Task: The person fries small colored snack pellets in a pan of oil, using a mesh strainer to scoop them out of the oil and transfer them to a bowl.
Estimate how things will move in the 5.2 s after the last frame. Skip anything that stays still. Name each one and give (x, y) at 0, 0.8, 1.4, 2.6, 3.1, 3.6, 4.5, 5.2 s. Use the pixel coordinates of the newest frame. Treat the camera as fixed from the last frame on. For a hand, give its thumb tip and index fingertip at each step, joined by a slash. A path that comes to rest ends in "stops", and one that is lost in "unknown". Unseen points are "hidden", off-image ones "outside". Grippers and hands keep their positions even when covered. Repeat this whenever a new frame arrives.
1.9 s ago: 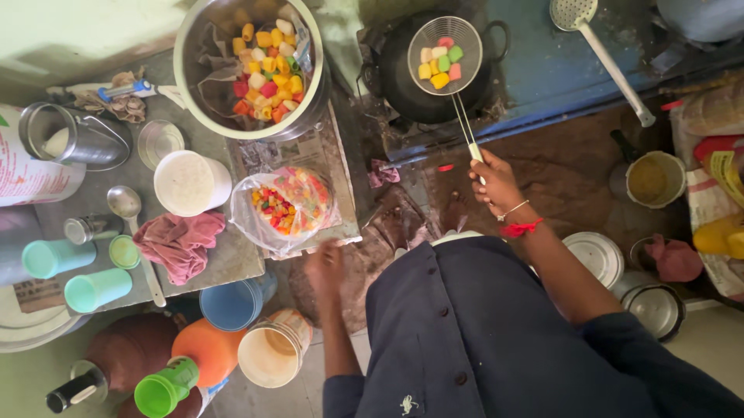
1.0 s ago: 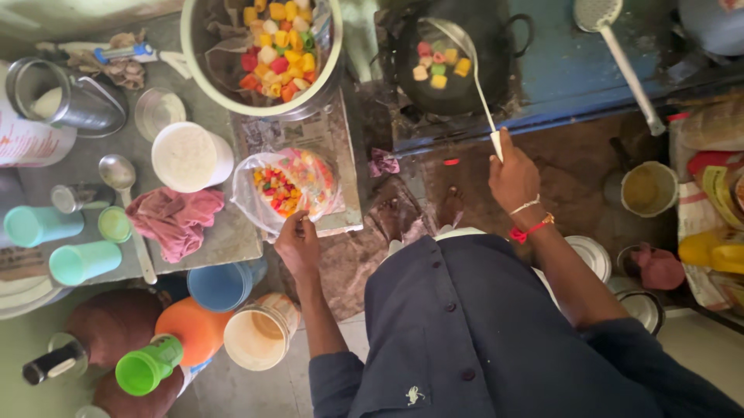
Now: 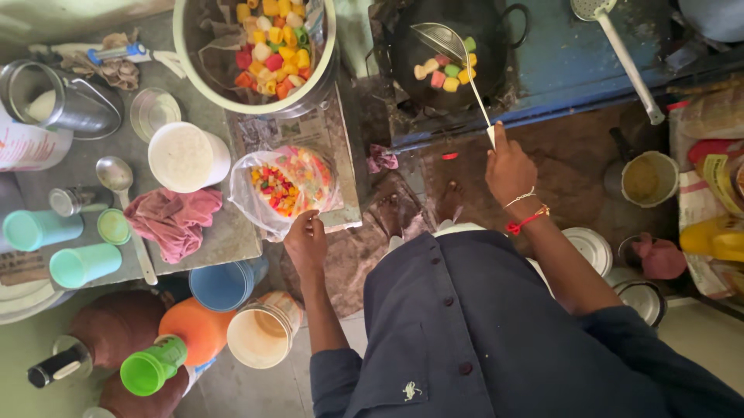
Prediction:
wire mesh strainer with white handle: (449, 49) (451, 61) (450, 50) (467, 38) (450, 60) (457, 40) (492, 17) (454, 51)
bunch of pink, green and yellow snack pellets: (448, 67) (429, 65) (444, 48) (467, 22) (450, 46) (453, 25) outside (452, 37)
bunch of orange, white and yellow snack pellets: hidden hidden hidden hidden (267, 200) (272, 165) (465, 75) hidden
left hand: (313, 217)/(313, 210) (303, 217)/(303, 210) (270, 199)/(269, 190) (286, 170)/(288, 172) (248, 184)/(252, 189) (256, 152)/(267, 133) (445, 97)/(444, 96) (264, 199)/(263, 193)
right hand: (490, 152)/(500, 121) (473, 156)/(471, 142) (478, 158)/(471, 147) (489, 158)/(483, 141) (481, 161)/(475, 146) (493, 157)/(486, 140) (530, 153)/(523, 131) (492, 162)/(484, 148)

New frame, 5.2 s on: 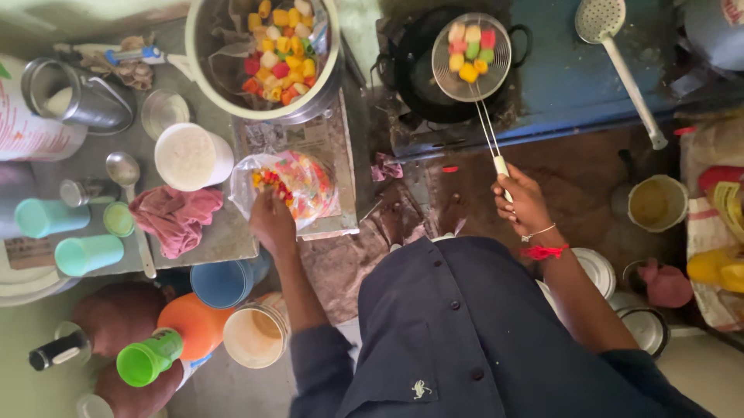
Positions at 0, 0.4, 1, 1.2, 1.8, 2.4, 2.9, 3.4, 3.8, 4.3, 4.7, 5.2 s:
wire mesh strainer with white handle: (472, 64) (475, 73) (481, 40) (492, 42) (485, 60) (312, 19) (483, 28) (468, 73) (466, 61) (463, 60) (472, 57) (504, 41)
bunch of pink, green and yellow snack pellets: (471, 51) (475, 57) (475, 33) (491, 30) (479, 58) (268, 27) hidden hidden hidden hidden hidden hidden
bunch of orange, white and yellow snack pellets: hidden hidden hidden hidden hidden (452, 70) (452, 70) (447, 74) (455, 55) (465, 58) (462, 60) (492, 46)
bunch of mostly yellow and orange snack pellets: hidden hidden hidden hidden (286, 183) (284, 185) (287, 192) (291, 196) (290, 193) (284, 191) (286, 191) (380, 135)
left hand: (275, 196)/(274, 191) (297, 183)/(290, 173) (310, 185)/(304, 181) (311, 189)/(307, 184) (280, 171)/(285, 174) (279, 171)/(284, 174) (281, 178)/(286, 183) (278, 183)/(285, 186) (277, 180)/(282, 180) (268, 173)/(275, 174) (267, 173)/(274, 177) (411, 88)/(407, 96)
right hand: (503, 177)/(495, 162) (499, 181)/(495, 163) (500, 176)/(495, 157) (506, 172)/(502, 154) (503, 173)/(498, 162) (384, 119)/(384, 84) (506, 131)/(507, 106) (487, 163)/(485, 153) (483, 171)/(479, 159) (487, 170)/(483, 154) (492, 172)/(489, 154) (517, 167)/(512, 149)

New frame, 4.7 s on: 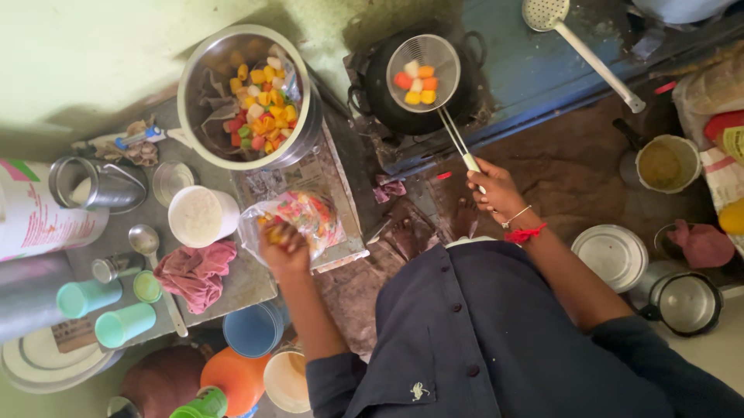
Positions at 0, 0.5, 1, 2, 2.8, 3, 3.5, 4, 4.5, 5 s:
wire mesh strainer with white handle: (424, 78) (448, 58) (461, 53) (423, 61) (430, 82) (427, 65) (434, 79) (292, 54) (328, 38) (437, 76)
bunch of orange, white and yellow snack pellets: (416, 82) (438, 64) (450, 60) (412, 57) (422, 70) (422, 57) (426, 76) (284, 54) hidden hidden
bunch of mostly yellow and orange snack pellets: (280, 235) (355, 165) (430, 94) (399, 97) stops
bunch of white and multicolored snack pellets: hidden hidden hidden hidden hidden hidden (289, 229) (296, 231) (291, 231) (295, 247)
left hand: (266, 223)/(272, 225) (379, 117)/(378, 125) (430, 114)/(415, 108) (287, 219)/(289, 217) (317, 214)/(303, 209) (316, 219)/(311, 209) (278, 210)/(283, 211) (276, 219)/(282, 218) (271, 221)/(283, 221) (276, 234)/(285, 235)
right hand: (471, 175)/(465, 159) (491, 164)/(484, 149) (507, 164)/(498, 149) (475, 171)/(467, 164) (472, 176)/(466, 165) (471, 177)/(464, 165) (473, 174)/(466, 162) (393, 166)/(386, 137) (403, 139)/(396, 112) (476, 161)/(481, 142)

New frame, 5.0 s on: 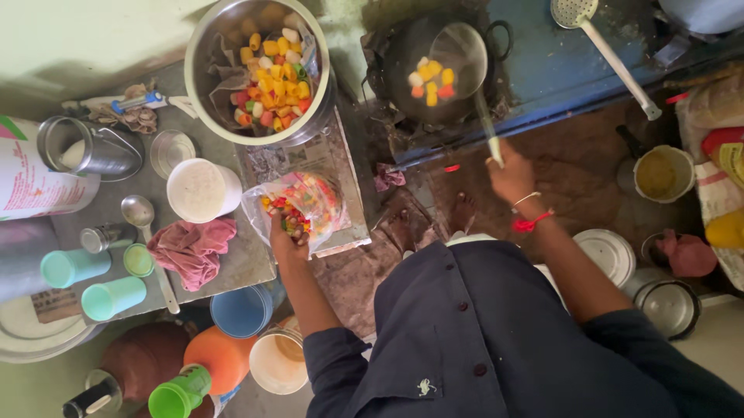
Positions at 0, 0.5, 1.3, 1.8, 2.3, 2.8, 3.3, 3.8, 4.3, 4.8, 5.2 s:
wire mesh strainer with white handle: (460, 65) (442, 80) (445, 67) (464, 56) (484, 41) (474, 59) (455, 58) (446, 74) (447, 61) (454, 63) (446, 61)
bunch of mostly yellow and orange snack pellets: (431, 81) (432, 74) (457, 62) (469, 56) (494, 35) (476, 54) (451, 52) (440, 63) (442, 45) (456, 60) (442, 59)
left hand: (275, 211)/(285, 213) (268, 214)/(277, 215) (270, 202)/(278, 203) (375, 125)/(377, 126) (435, 104)/(439, 99) (375, 221)/(377, 214) (341, 213)/(342, 206) (346, 223)/(348, 216) (353, 222)/(355, 215) (342, 218)/(344, 212) (334, 219)/(336, 213)
right hand: (489, 157)/(496, 138) (463, 161)/(463, 160) (482, 168)/(475, 155) (494, 161)/(487, 150) (519, 153)/(510, 140) (503, 167)/(496, 153) (487, 173)/(481, 158) (481, 168)/(476, 160) stops

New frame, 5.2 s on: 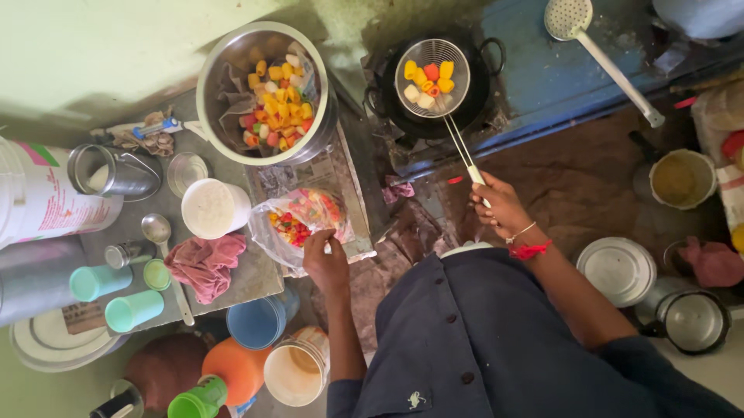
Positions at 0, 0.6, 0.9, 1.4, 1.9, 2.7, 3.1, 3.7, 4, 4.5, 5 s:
wire mesh strainer with white handle: (434, 82) (344, 52) (309, 72) (469, 52) (431, 97) (433, 91) (430, 84) (449, 85) (449, 95) (439, 79) (443, 92)
bunch of mostly yellow and orange snack pellets: (428, 81) (328, 51) (271, 100) hidden hidden hidden hidden hidden hidden hidden hidden
bunch of white and multicolored snack pellets: hidden (425, 97) (425, 97) (425, 97) (412, 94) (423, 86) (421, 77) (445, 73) (445, 85) (434, 75) (441, 91)
left hand: (330, 236)/(332, 230) (308, 221)/(308, 219) (323, 220)/(314, 207) (324, 228)/(300, 210) (324, 222)/(301, 208) (325, 219)/(320, 209) (314, 219)/(312, 214) (284, 213)/(294, 215) (289, 208)/(296, 212) (281, 215)/(288, 211) (285, 212)/(291, 216)
right hand: (474, 187)/(467, 175) (428, 167)/(423, 140) (369, 154)/(367, 126) (507, 147)/(516, 118) (463, 176)/(459, 170) (459, 171)/(457, 168) (467, 173)/(462, 164) (480, 180)/(476, 170) (478, 187)/(473, 177) stops

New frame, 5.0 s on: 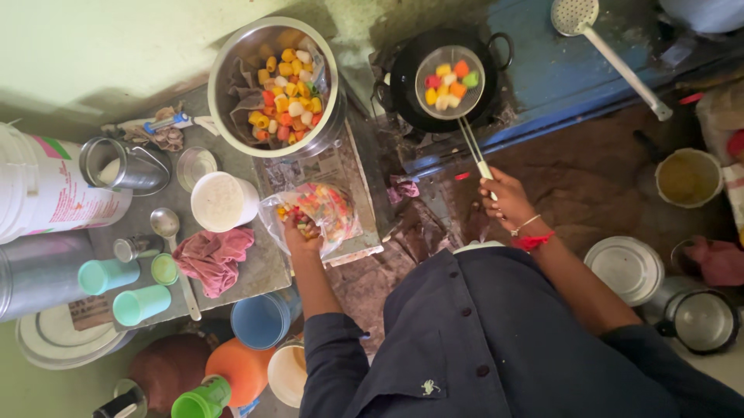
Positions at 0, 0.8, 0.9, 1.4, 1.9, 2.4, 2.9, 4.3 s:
wire mesh strainer with white handle: (451, 87) (448, 80) (447, 95) (450, 86) (449, 90) (437, 64) (296, 78) (486, 47)
bunch of white and multicolored snack pellets: (450, 85) (444, 78) (442, 93) (440, 81) (441, 83) (429, 55) (276, 88) hidden
handful of small multicolored snack pellets: (305, 226) (295, 227) (295, 226) (295, 224) (299, 224) (299, 222) (303, 229) (440, 91)
left hand: (290, 208)/(296, 212) (271, 207)/(284, 210) (273, 208)/(285, 209) (277, 212)/(285, 214) (281, 208)/(289, 207) (279, 208)/(288, 211) (277, 217)/(288, 220) (377, 154)/(385, 149)
right hand: (482, 183)/(476, 170) (480, 183)/(474, 170) (481, 184)/(474, 170) (481, 186)/(476, 172) (482, 183)/(476, 170) (480, 177)/(476, 161) (375, 154)/(372, 121) (519, 167)/(522, 143)

